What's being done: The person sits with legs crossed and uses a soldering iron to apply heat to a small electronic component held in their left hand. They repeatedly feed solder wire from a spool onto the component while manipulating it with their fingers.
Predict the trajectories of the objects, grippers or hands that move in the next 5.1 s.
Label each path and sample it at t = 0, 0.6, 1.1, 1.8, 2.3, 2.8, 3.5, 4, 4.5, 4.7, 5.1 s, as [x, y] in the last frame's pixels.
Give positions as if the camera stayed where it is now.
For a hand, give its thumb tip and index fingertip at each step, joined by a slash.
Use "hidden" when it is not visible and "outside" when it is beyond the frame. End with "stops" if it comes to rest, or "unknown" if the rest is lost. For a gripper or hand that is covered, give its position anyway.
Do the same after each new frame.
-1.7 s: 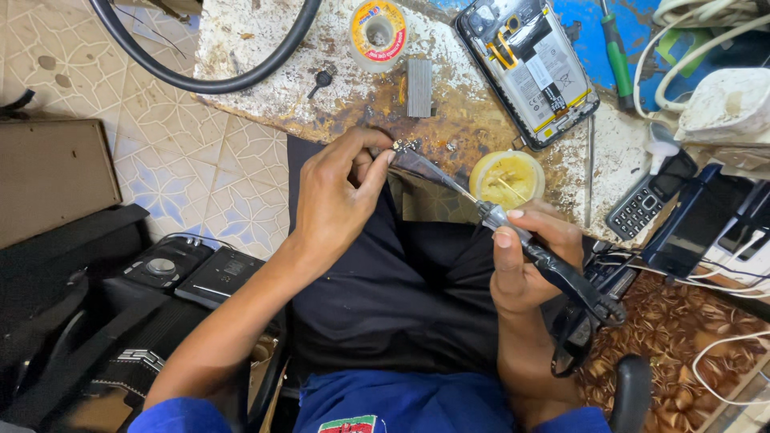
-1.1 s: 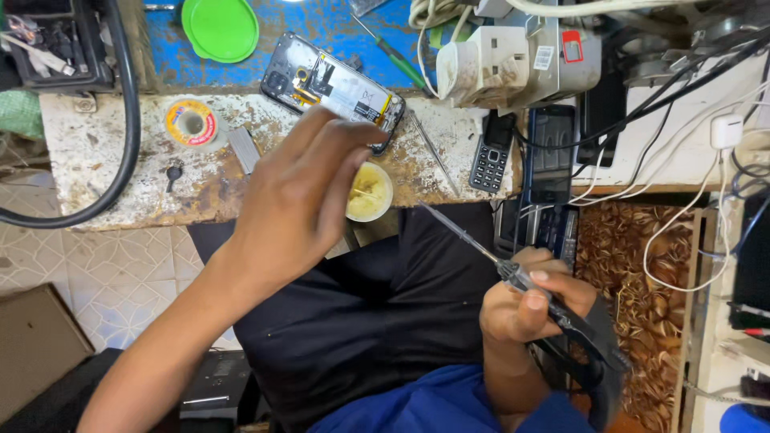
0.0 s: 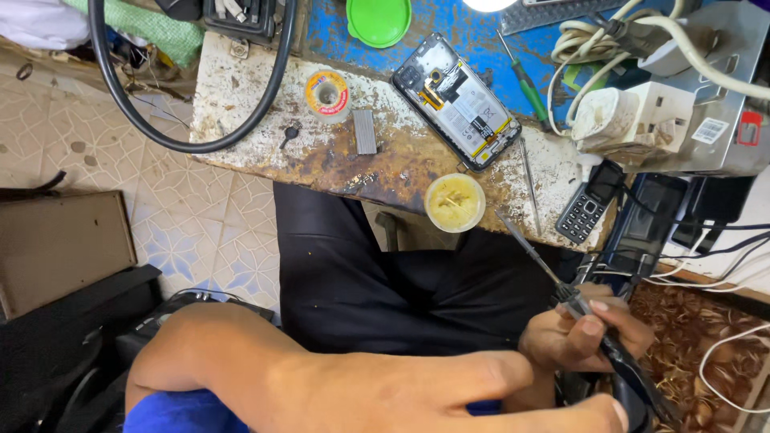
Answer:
soldering iron with black taped handle: [582, 313] [579, 309] [584, 312] [617, 349] [574, 323] [484, 280] [441, 256] [440, 261] [641, 348] [671, 350] [596, 328]
left hand: outside [531, 209]/[581, 185] [608, 27]/[615, 28] [441, 222]/[444, 204] [366, 244]/[382, 237] [413, 260]/[415, 254] [413, 265]/[412, 255] [408, 265]/[408, 256] [397, 263]/[400, 260] [354, 219]/[361, 214] [328, 182]/[327, 168]
right hand: [600, 325]/[601, 310] [592, 315]/[594, 312] [597, 320]/[601, 315] [630, 360]/[628, 347] [578, 334]/[582, 322] [484, 298]/[490, 281] [432, 275]/[443, 258] [431, 272]/[449, 268] [665, 307]/[680, 300] [680, 287]/[713, 225] [575, 328]/[608, 337]

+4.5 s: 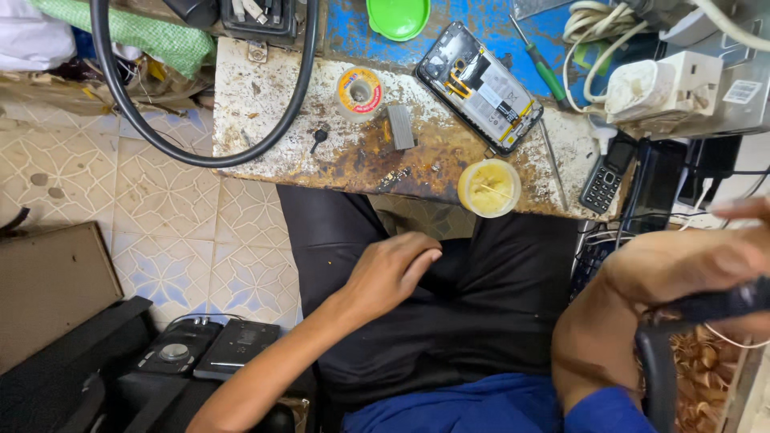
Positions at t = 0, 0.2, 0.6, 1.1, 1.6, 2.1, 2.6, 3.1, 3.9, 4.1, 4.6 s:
soldering iron with black taped handle: [728, 301] [756, 298] [671, 289] [574, 250] [520, 242] [505, 235] [503, 238] [498, 243] stops
left hand: [438, 255]/[438, 252] [401, 216]/[403, 211] [366, 182]/[363, 168] [397, 184]/[394, 184] [391, 190]/[395, 189] [391, 190]/[395, 187] [393, 191]/[396, 187] [393, 190]/[397, 190] [388, 197]/[392, 185] stops
right hand: [756, 260]/[754, 252] [769, 239]/outside [652, 292]/[682, 296] [574, 268]/[589, 247] [535, 254]/[535, 241] [514, 243]/[515, 232] [511, 245]/[513, 237] [501, 254]/[505, 244] [495, 253]/[495, 242] stops

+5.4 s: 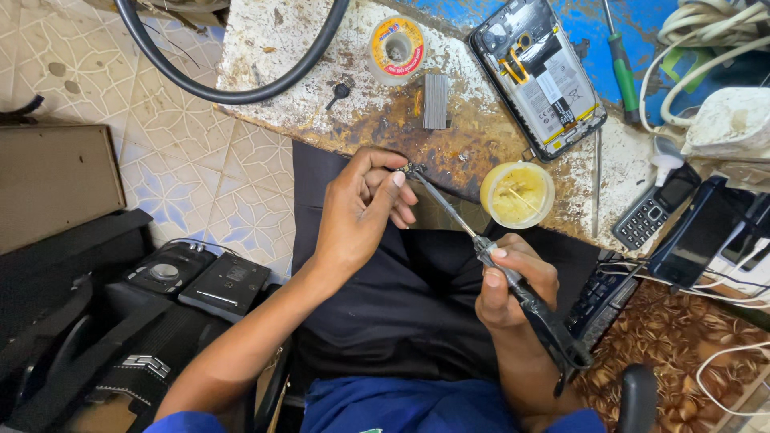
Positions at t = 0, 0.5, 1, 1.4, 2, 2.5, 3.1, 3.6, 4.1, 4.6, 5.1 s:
soldering iron with black taped handle: [496, 260] [496, 259] [497, 258] [499, 261] [499, 260] [499, 262] [498, 263] [499, 265] [535, 324] [612, 373] [585, 344]
small phone circuit board: [411, 170] [412, 168] [411, 169] [412, 171] [414, 171] [414, 171] [415, 173] [417, 173] [447, 196] [415, 168] [413, 158]
left hand: [398, 176]/[406, 165] [398, 176]/[407, 165] [401, 176]/[409, 165] [401, 178]/[409, 165] [401, 180]/[409, 168] [399, 178]/[411, 169] [399, 177]/[410, 169] [403, 176]/[413, 169] [424, 202]/[437, 194] [398, 171]/[403, 167] [410, 173]/[400, 145]
right hand: [492, 269]/[495, 256] [493, 269]/[496, 257] [495, 272]/[497, 258] [495, 272]/[497, 259] [497, 272]/[498, 259] [497, 273]/[499, 260] [495, 277]/[497, 260] [496, 281]/[498, 266] [543, 357]/[548, 337] [626, 430]/[632, 378] [597, 394]/[593, 347]

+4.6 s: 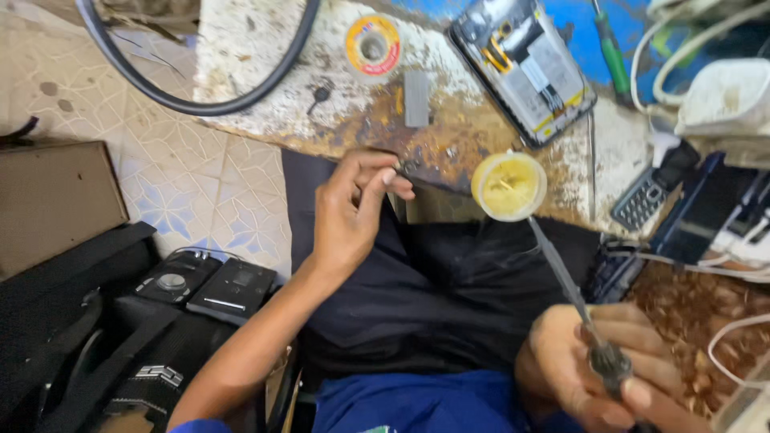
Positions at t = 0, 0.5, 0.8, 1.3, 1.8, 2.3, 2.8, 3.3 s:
soldering iron with black taped handle: [612, 367] [584, 339] [579, 328] [564, 307] [561, 297] [566, 300] stops
small phone circuit board: [405, 166] [404, 156] [406, 157] [402, 156] [407, 162] [411, 157] [425, 187] [429, 196]
left hand: [388, 169]/[393, 165] [401, 171]/[390, 142] [395, 168]/[383, 153] [374, 160]/[375, 153] [394, 165]/[393, 152] [395, 167]/[395, 162] [409, 195]/[410, 191] [409, 199]/[419, 193]
right hand: [627, 425]/[633, 371] [597, 389]/[592, 341] [599, 378]/[603, 342] [582, 345]/[589, 322] [578, 327]/[575, 308] [585, 333]/[580, 307] [597, 334]/[599, 309] [601, 335]/[599, 309]

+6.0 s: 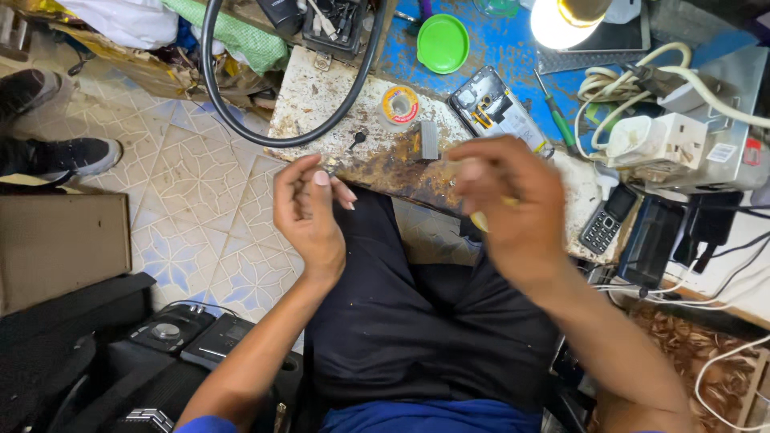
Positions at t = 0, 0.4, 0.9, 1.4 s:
small phone circuit board: [333, 167] [320, 162] [354, 173] [384, 197]
small black key-shaped tool: [359, 140] [374, 156] [397, 181] [424, 208]
left hand: [319, 174]/[316, 159] [304, 170]/[301, 157] [336, 182]/[336, 168] [361, 212]/[360, 198]
right hand: [475, 164]/[462, 152] [350, 153]/[360, 133] [365, 166]/[365, 154] [416, 211]/[423, 199]

